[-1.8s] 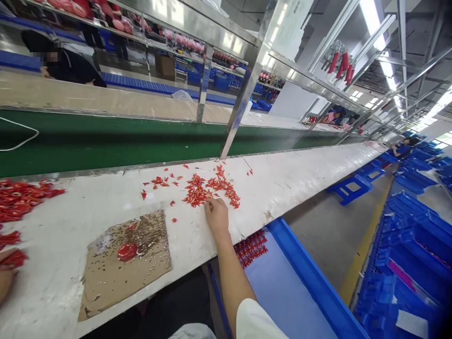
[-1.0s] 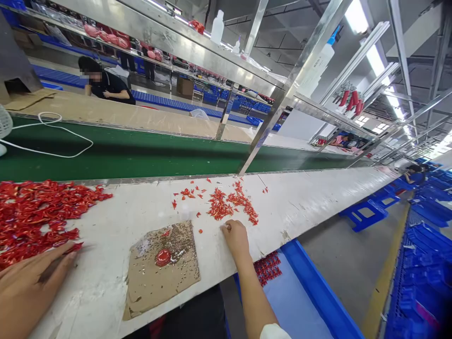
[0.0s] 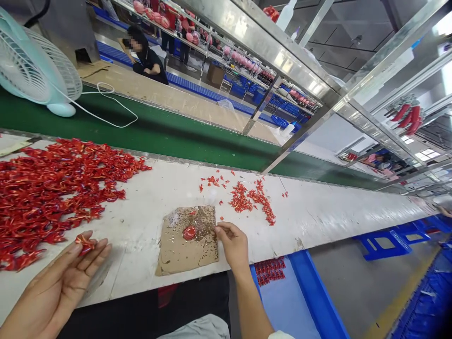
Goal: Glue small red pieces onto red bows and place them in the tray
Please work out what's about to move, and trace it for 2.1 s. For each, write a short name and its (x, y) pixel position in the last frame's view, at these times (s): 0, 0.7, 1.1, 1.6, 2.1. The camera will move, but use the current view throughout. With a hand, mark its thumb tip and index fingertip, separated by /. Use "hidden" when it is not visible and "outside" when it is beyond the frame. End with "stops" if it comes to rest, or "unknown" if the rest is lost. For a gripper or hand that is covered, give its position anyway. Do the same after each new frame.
red plastic bow: hidden (108, 254) (172, 247) (175, 260) (178, 262)
small red piece: (215, 229) (191, 234) (187, 251) (180, 260) (183, 258)
right hand: (220, 228)/(218, 225) (196, 231)/(191, 230) (190, 243)/(186, 242) (184, 258)/(180, 255) (183, 259)/(180, 251)

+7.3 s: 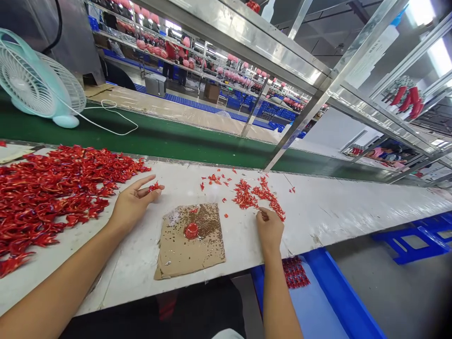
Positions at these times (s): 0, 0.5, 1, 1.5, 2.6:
red plastic bow: (155, 187) (162, 191) (173, 194) (176, 221) (174, 225)
small red piece: (263, 214) (193, 228) (199, 227) (181, 223) (179, 223)
left hand: (164, 190)/(157, 177) (162, 190)/(163, 183) (172, 195)/(172, 190) (175, 218)/(184, 217) (172, 227)/(179, 228)
right hand: (261, 213)/(260, 208) (197, 226)/(192, 226) (204, 222)/(200, 221) (183, 217)/(180, 217) (175, 226)/(175, 219)

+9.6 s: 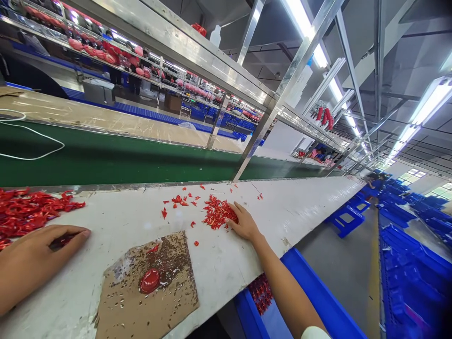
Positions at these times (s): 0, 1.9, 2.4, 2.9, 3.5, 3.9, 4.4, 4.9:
red plastic bow: hidden hidden hidden (99, 245) (97, 244) (123, 325) outside outside
small red piece: hidden hidden (216, 254) (151, 281) (155, 287) (178, 325) (153, 285) (153, 307)
pile of small red pieces: (220, 213) (221, 232) stops
right hand: (226, 220)/(229, 204) (246, 232)/(242, 228) (216, 255)/(217, 248) (154, 278)/(152, 277) (158, 278)/(157, 277) (181, 309)/(178, 307) (159, 278)/(153, 278) (157, 297)/(153, 298)

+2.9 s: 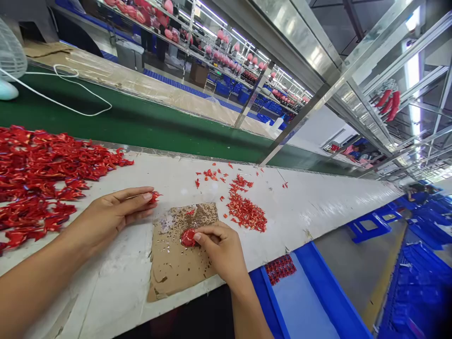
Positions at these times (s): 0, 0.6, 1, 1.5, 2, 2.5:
red plastic bow: (153, 198) (154, 196) (183, 265) (143, 308) (168, 302) (187, 317)
small red piece: (194, 236) (201, 242) (232, 277) (196, 240) (204, 258) (195, 319)
left hand: (153, 195)/(151, 190) (149, 196)/(151, 188) (185, 278)/(175, 247) (131, 332)/(130, 297) (163, 312)/(162, 286) (186, 306)/(192, 294)
right hand: (196, 235)/(194, 233) (204, 236)/(202, 234) (235, 265)/(229, 263) (201, 236)/(197, 234) (208, 250)/(204, 250) (199, 315)/(196, 314)

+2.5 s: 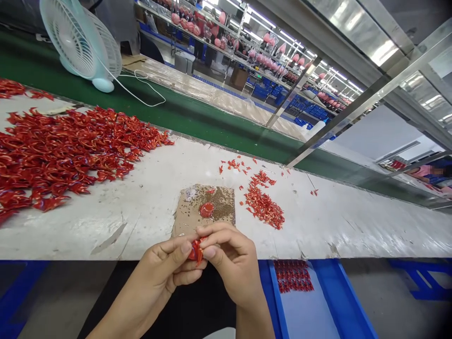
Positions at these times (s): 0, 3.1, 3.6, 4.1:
red plastic bow: (194, 250) (285, 296) hidden hidden
right hand: (203, 249)/(201, 246) (289, 300)/(286, 293) (298, 232)/(293, 226) (248, 208)/(241, 205)

